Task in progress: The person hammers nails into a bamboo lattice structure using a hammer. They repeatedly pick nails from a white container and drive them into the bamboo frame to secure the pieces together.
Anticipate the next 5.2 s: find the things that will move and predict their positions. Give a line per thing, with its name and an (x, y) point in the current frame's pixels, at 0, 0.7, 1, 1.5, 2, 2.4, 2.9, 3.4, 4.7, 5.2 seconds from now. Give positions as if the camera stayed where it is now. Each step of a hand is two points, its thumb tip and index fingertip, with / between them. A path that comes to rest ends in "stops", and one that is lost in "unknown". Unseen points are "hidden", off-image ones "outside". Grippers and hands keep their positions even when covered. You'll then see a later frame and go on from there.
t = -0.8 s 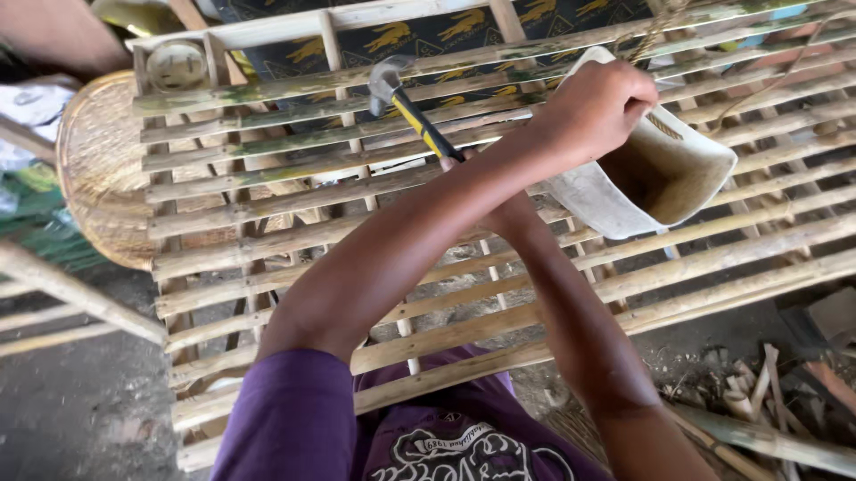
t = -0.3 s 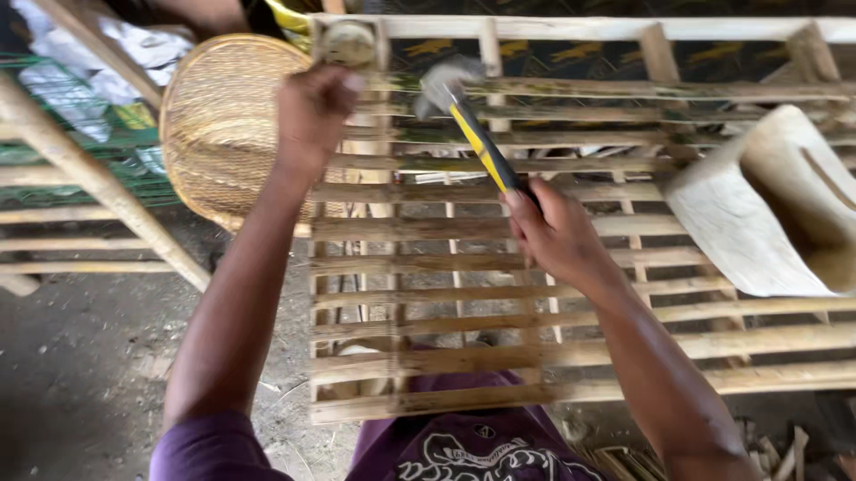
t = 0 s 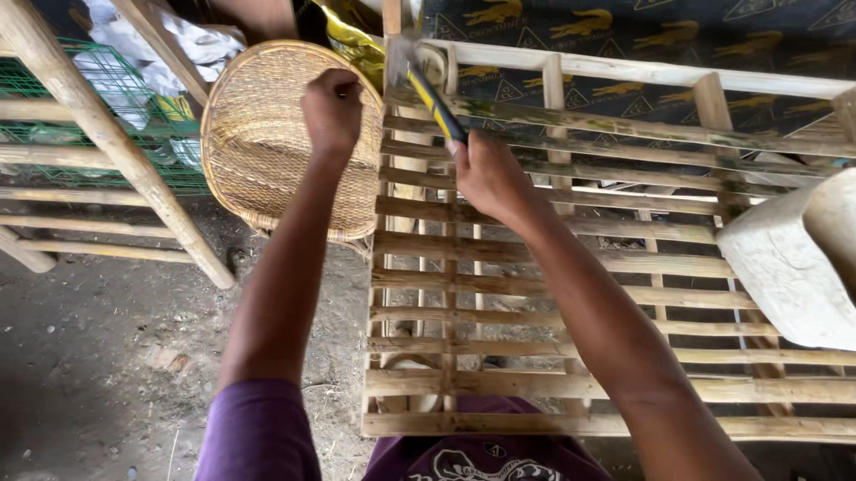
claw hammer with yellow and black handle: (432, 102) (403, 100) (433, 65) (404, 77) (370, 105) (387, 69) (459, 82) (622, 172) (581, 163) (411, 126)
left hand: (354, 85)/(357, 81) (373, 86)/(375, 81) (370, 86)/(372, 84) (394, 115)/(393, 128) (400, 117)/(390, 140) (403, 112)/(388, 128) (395, 95)/(368, 85) (807, 276)/(807, 265) (414, 100)/(425, 91) (352, 93)/(353, 88)
right hand: (455, 151)/(460, 162) (433, 130)/(443, 149) (435, 123)/(442, 142) (411, 126)/(420, 140) (393, 112)/(398, 132) (405, 116)/(412, 136) (474, 135)/(477, 160) (605, 261)/(607, 255) (583, 221)/(575, 230) (436, 163)/(450, 184)

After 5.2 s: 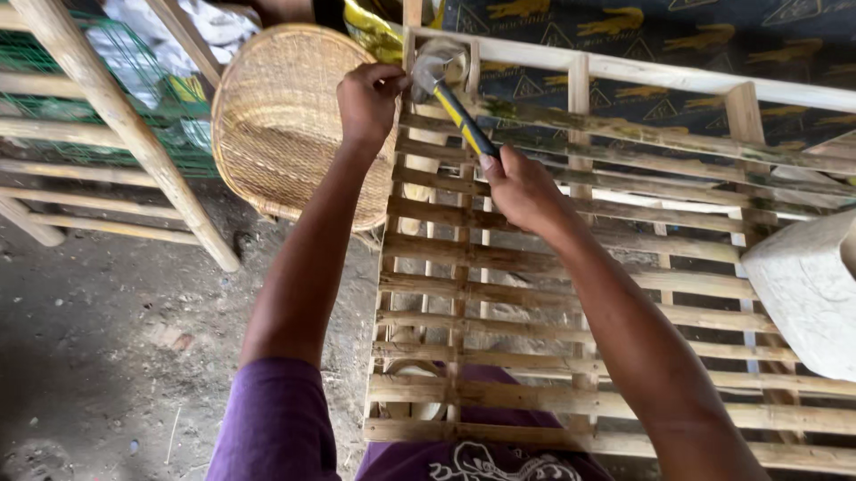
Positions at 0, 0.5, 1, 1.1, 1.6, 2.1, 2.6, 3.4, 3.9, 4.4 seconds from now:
claw hammer with yellow and black handle: (463, 120) (480, 81) (446, 87) (467, 71) (482, 38) (428, 64) (548, 161) (672, 258) stops
left hand: (399, 82)/(400, 77) (408, 85)/(408, 82) (400, 82)/(401, 80) (403, 86)/(397, 76) (426, 104)/(425, 114) (425, 105)/(424, 122) (422, 99)/(394, 98) (494, 160)/(474, 114) (512, 151)/(517, 156) (465, 110)/(483, 125)
right hand: (484, 158)/(494, 180) (484, 135)/(485, 159) (467, 126)/(474, 149) (485, 119)/(489, 140) (486, 90)/(482, 113) (450, 117)/(466, 143) (554, 204)/(571, 221) (538, 301)/(551, 285) (420, 277)/(432, 266) (437, 248)/(466, 240)

